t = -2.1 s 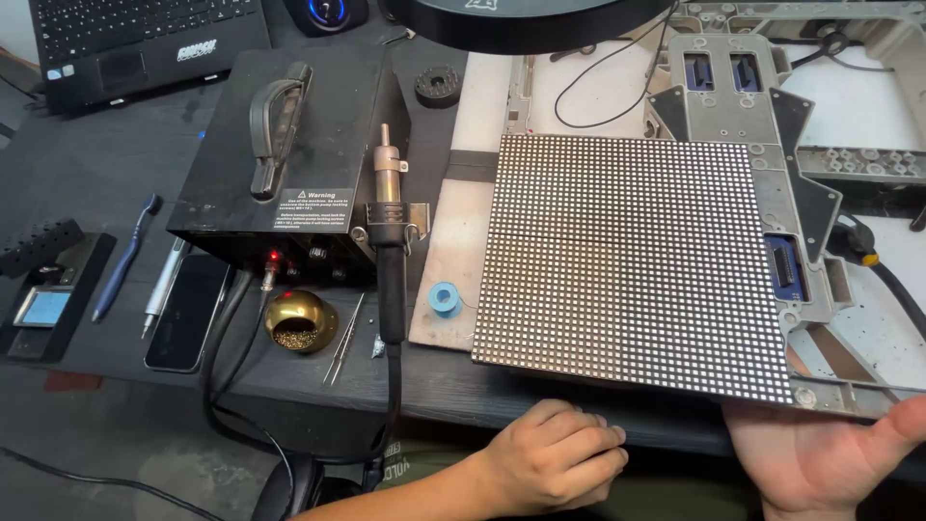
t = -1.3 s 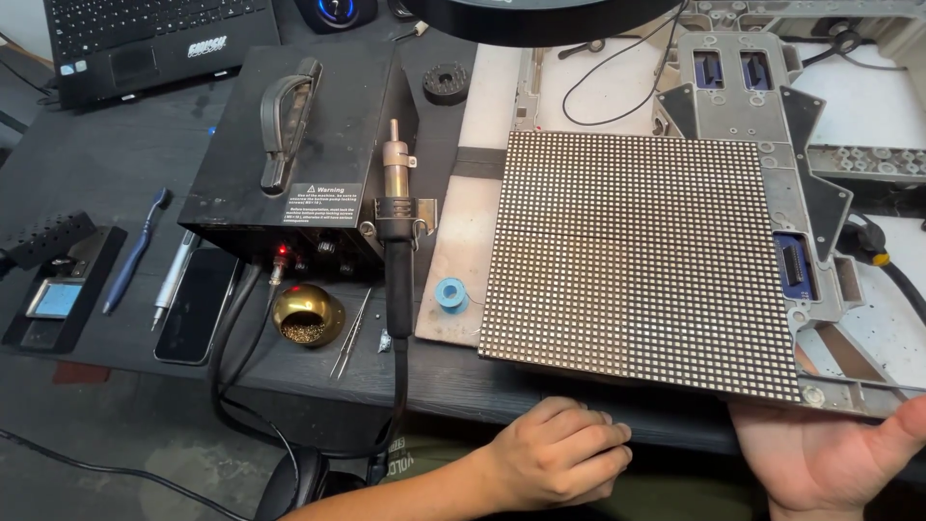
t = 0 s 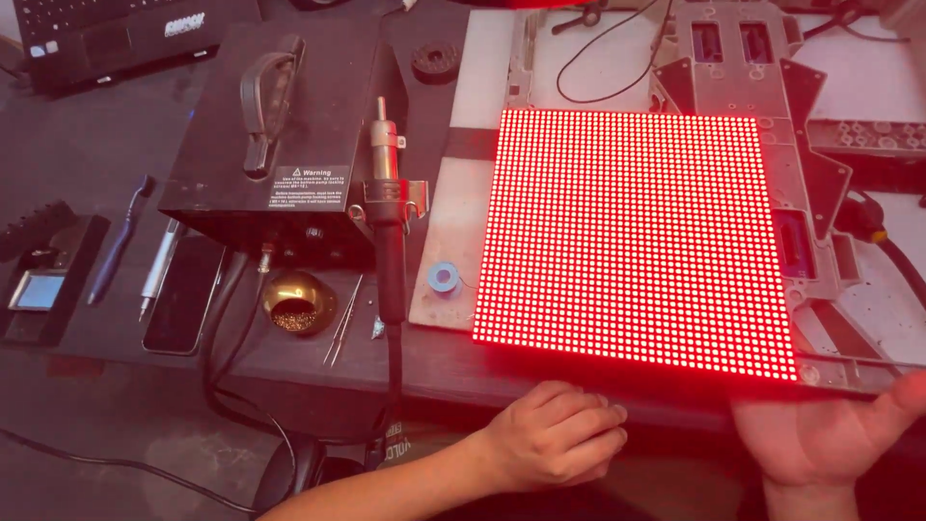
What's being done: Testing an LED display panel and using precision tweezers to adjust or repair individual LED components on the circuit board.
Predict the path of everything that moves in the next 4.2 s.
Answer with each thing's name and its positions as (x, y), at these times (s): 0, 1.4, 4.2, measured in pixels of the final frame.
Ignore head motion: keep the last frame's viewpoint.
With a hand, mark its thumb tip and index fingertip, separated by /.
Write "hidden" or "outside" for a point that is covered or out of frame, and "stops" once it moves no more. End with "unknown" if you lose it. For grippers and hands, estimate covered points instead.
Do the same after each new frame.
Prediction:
left hand: (617, 449)/(617, 434) (612, 435)/(605, 437) (603, 425)/(607, 378)
right hand: (923, 379)/(850, 226) (890, 373)/(815, 308) (881, 398)/(819, 269)

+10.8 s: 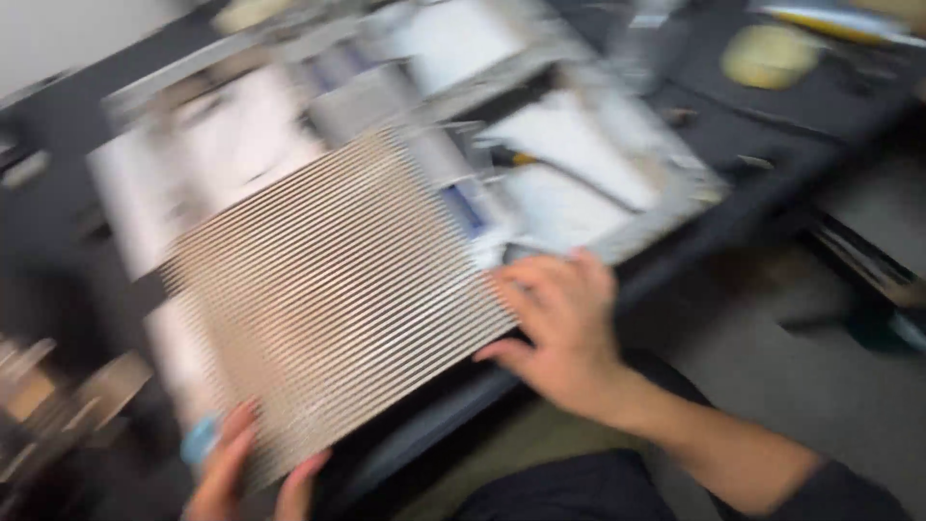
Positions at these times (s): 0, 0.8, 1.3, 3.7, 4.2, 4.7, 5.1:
square LED display panel: (336, 297) (284, 335) (277, 319) (217, 399) (187, 429) (287, 331) (284, 328)
silver curved tweezers: hidden outside outside (183, 520) outside outside outside
left hand: (321, 451)/(253, 426) outside outside outside outside outside outside
right hand: (483, 355)/(491, 279) (443, 383)/(447, 293) (457, 318)/(457, 256) unknown

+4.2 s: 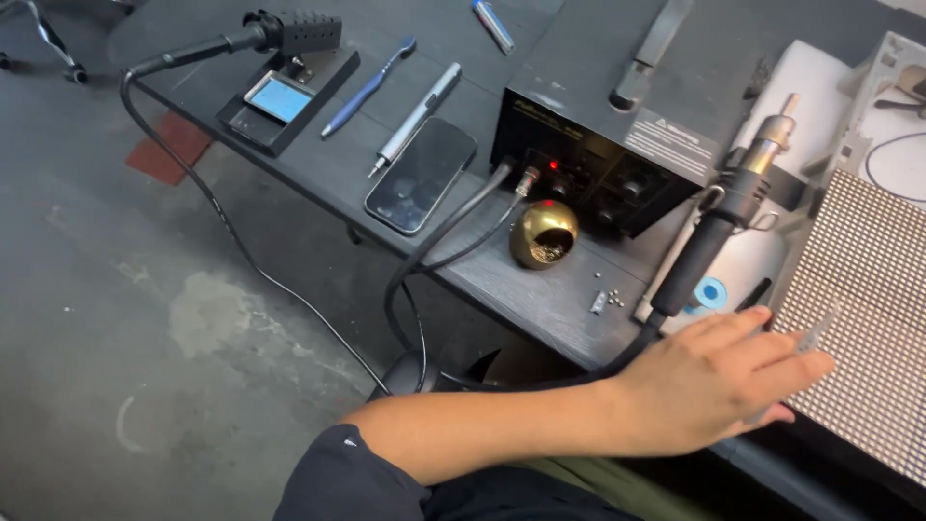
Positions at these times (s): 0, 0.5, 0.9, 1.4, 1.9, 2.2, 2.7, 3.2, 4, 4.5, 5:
square LED display panel: (868, 318) (925, 347) outside outside outside (924, 365) stops
silver curved tweezers: (799, 352) (793, 350) (794, 352) (798, 369) (810, 359) (728, 384) (608, 319) (628, 323) (662, 312) (643, 309) (624, 312)
black precision tweezers: (754, 295) (754, 295) (754, 295) (754, 295) (754, 295) (754, 295) (754, 295) (754, 295) (754, 295) (754, 295) (778, 289)
small blue wire spool: (708, 295) (708, 295) (708, 295) (708, 295) (708, 295) (708, 295) (739, 293) (756, 287) stops
left hand: (784, 412)/(824, 364) (793, 400)/(831, 346) (812, 393)/(851, 342) (803, 359)/(833, 345) (800, 340)/(829, 330) (846, 303)/(850, 287) (782, 276)/(776, 262) (798, 281)/(797, 272) (799, 278)/(806, 270) (809, 283)/(813, 273) (799, 285)/(799, 276)

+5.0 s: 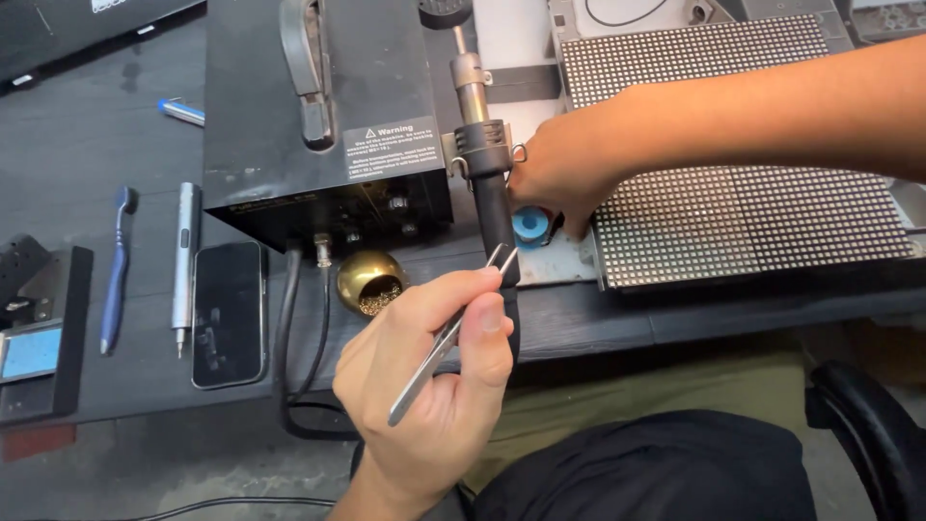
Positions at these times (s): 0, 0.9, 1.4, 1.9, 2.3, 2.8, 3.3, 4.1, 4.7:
silver curved tweezers: (449, 337) (420, 352) (509, 286) (554, 213) (517, 225) stops
black precision tweezers: (566, 216) (572, 186) (695, 255) (863, 347) (702, 338) (553, 262) (552, 248) (552, 240) (551, 240)
left hand: (482, 300)/(486, 280) (482, 294)/(482, 252) (553, 262)/(549, 257) (581, 254)/(601, 208) (666, 355)/(684, 347) (583, 260)/(564, 254) (583, 253)/(566, 242) (580, 245)/(566, 237) (579, 245)/(565, 238)
right hand: (579, 241)/(537, 211) (583, 194)/(573, 189) (895, 320)/(851, 300) (837, 377)/(821, 353) (704, 354)/(690, 342) (620, 271)/(642, 240) (619, 258)/(635, 241) stops

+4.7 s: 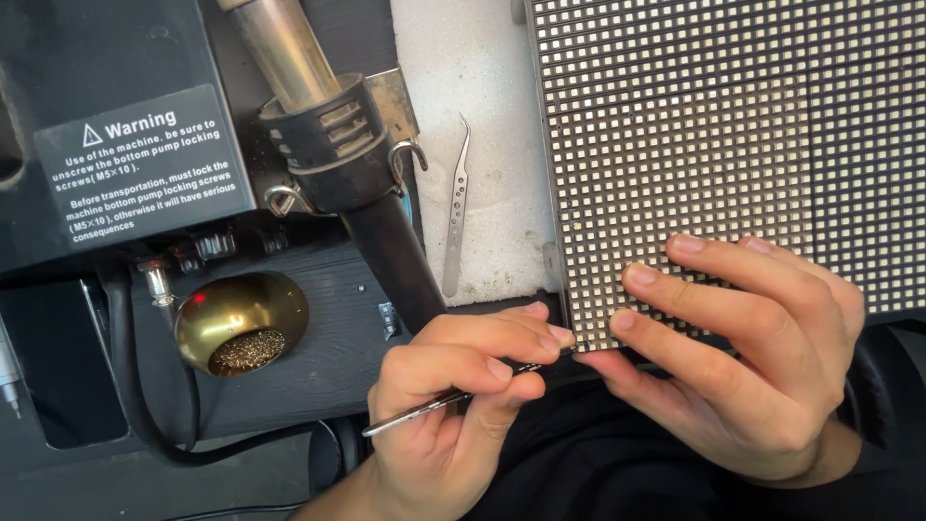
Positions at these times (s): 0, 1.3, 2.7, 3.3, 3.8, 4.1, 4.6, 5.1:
black precision tweezers: (460, 397) (457, 491) (506, 445) (605, 385) hidden hidden hidden hidden
left hand: (518, 387)/(491, 379) (546, 411)/(529, 415) (541, 448)/(519, 459) (543, 441)/(594, 390) (550, 458)/(592, 413) (575, 497)/(600, 450) (539, 457)/(557, 438) (543, 420)/(544, 437)
right hand: (592, 343)/(627, 315) (599, 341)/(622, 316) (623, 369)/(648, 348) (625, 381)/(653, 358) (631, 387)/(664, 376) (642, 398)/(672, 386) (627, 390)/(658, 374) (631, 389)/(657, 369)

